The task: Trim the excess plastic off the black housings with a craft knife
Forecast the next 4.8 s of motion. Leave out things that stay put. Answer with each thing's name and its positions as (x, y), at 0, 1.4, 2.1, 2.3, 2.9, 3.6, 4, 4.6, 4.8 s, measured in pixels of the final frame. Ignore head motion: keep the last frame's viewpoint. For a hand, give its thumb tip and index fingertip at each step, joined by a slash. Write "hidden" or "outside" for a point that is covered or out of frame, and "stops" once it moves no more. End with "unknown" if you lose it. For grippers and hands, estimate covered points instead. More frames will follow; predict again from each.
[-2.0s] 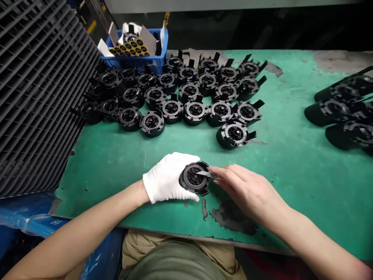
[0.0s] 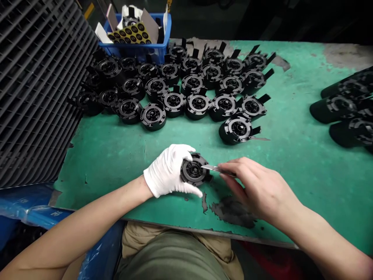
black round plastic housing: (194, 170) (192, 166) (192, 162) stops
craft knife: (217, 169) (206, 170) (220, 168) (211, 167) (213, 166) (207, 164) stops
left hand: (204, 199)/(193, 160) (204, 186)/(195, 147) (201, 184)/(190, 145) (202, 182)/(194, 148) (203, 183)/(194, 151) (201, 182)/(195, 154) stops
right hand: (223, 176)/(221, 171) (203, 169)/(202, 167) (213, 172)/(213, 166) (209, 171)/(199, 160) (213, 173)/(212, 164) (226, 177)/(221, 183) (224, 171)/(224, 178) unknown

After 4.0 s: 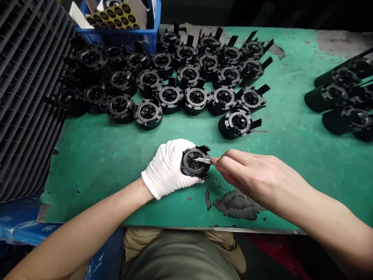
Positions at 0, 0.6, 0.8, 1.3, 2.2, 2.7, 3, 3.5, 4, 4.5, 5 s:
left hand: (204, 180)/(195, 150) (204, 180)/(196, 151) (204, 180)/(196, 152) (204, 180)/(196, 153) (205, 182)/(196, 152) (207, 191)/(191, 152) (208, 190)/(191, 155) (208, 190)/(191, 154) (208, 190)/(192, 155) (206, 188)/(192, 152) (206, 188)/(193, 157)

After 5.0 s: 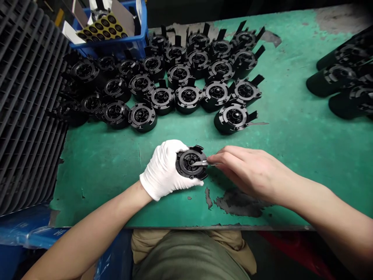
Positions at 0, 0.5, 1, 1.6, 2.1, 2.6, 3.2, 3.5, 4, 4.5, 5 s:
black round plastic housing: (191, 163) (191, 163) (191, 163) (192, 162) (193, 162) (194, 162) (196, 164) (195, 163) (196, 164) (199, 169) (200, 170)
craft knife: (206, 163) (206, 163) (213, 150) (215, 159) (216, 158) (217, 154) (216, 156) (235, 155) (219, 158) (217, 162) (216, 164)
left hand: (205, 186)/(190, 156) (204, 185)/(189, 157) (203, 182)/(188, 156) (199, 178)/(190, 150) (200, 187)/(199, 146) (204, 188)/(199, 151) (206, 188)/(201, 153) (187, 175)/(203, 143) (204, 193)/(201, 145) (204, 192)/(209, 149) (203, 192)/(210, 152)
right hand: (221, 164)/(211, 161) (221, 163)/(212, 160) (220, 158)/(213, 151) (222, 166)/(216, 158) (229, 164)/(221, 158) (228, 160)/(221, 154) (230, 160)/(219, 156) (237, 159)/(231, 152) (237, 155)/(219, 154) (222, 160)/(218, 158) (222, 160)/(218, 159)

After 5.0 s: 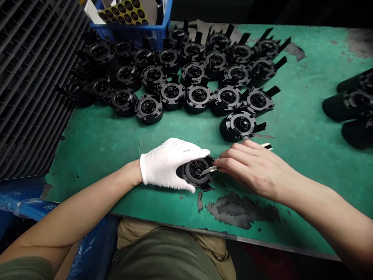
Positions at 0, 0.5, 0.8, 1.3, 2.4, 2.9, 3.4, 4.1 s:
craft knife: (214, 168) (214, 170) (220, 169) (216, 175) (213, 176) (213, 175) (216, 176) (216, 181)
right hand: (221, 166)/(218, 164) (228, 165)/(217, 166) (231, 171)/(225, 166) (226, 177)/(222, 173) (232, 178)/(221, 175) (235, 175)/(221, 177) (229, 179)/(222, 176) (225, 186)/(222, 181)

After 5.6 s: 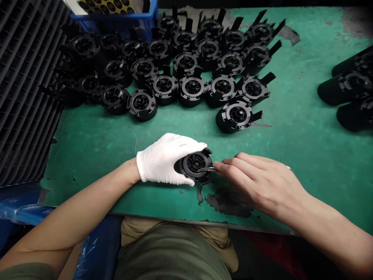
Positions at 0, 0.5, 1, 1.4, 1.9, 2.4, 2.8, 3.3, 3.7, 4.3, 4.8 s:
craft knife: (211, 169) (211, 167) (214, 170) (211, 158) (210, 158) (210, 158) (208, 158) (208, 157) (209, 156) (220, 164) (206, 165)
left hand: (195, 187)/(209, 149) (195, 186)/(208, 149) (195, 184)/(209, 149) (193, 191)/(203, 142) (197, 192)/(199, 154) (196, 190)/(201, 154) (197, 190)/(201, 154) (198, 192)/(199, 157) (198, 191)/(201, 154) (197, 189)/(207, 149) (197, 190)/(207, 150)
right hand: (224, 169)/(221, 171) (231, 164)/(221, 171) (229, 165)/(224, 169) (220, 163)/(218, 158) (215, 162)/(216, 161) (215, 163)/(215, 160) (218, 160)/(216, 161) (220, 158)/(219, 161) (219, 157)/(218, 159) (226, 173)/(219, 162) (227, 177)/(207, 161)

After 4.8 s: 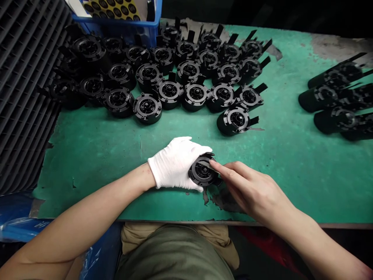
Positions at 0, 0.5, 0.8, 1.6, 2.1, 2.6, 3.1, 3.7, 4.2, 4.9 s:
black round plastic housing: (203, 170) (204, 171) (203, 171) (203, 171) (203, 171) (203, 171) (202, 169) (199, 164) stops
craft knife: (211, 166) (210, 166) (209, 164) (209, 161) (209, 162) (208, 161) (212, 160) (221, 180) (234, 172) (213, 170)
left hand: (202, 191)/(210, 152) (202, 191)/(210, 153) (202, 190)/(211, 154) (204, 191)/(209, 154) (204, 190)/(209, 154) (204, 190)/(208, 154) (205, 191)/(204, 153) (204, 193)/(202, 150) (206, 187)/(190, 158) (205, 189)/(207, 145)
right hand: (231, 177)/(213, 163) (233, 178)/(213, 162) (242, 172)/(213, 161) (235, 160)/(210, 156) (240, 163)/(212, 156) (237, 158)/(211, 156) (243, 156)/(214, 155) (225, 189)/(217, 175) (233, 178)/(226, 163) (220, 176)/(220, 173)

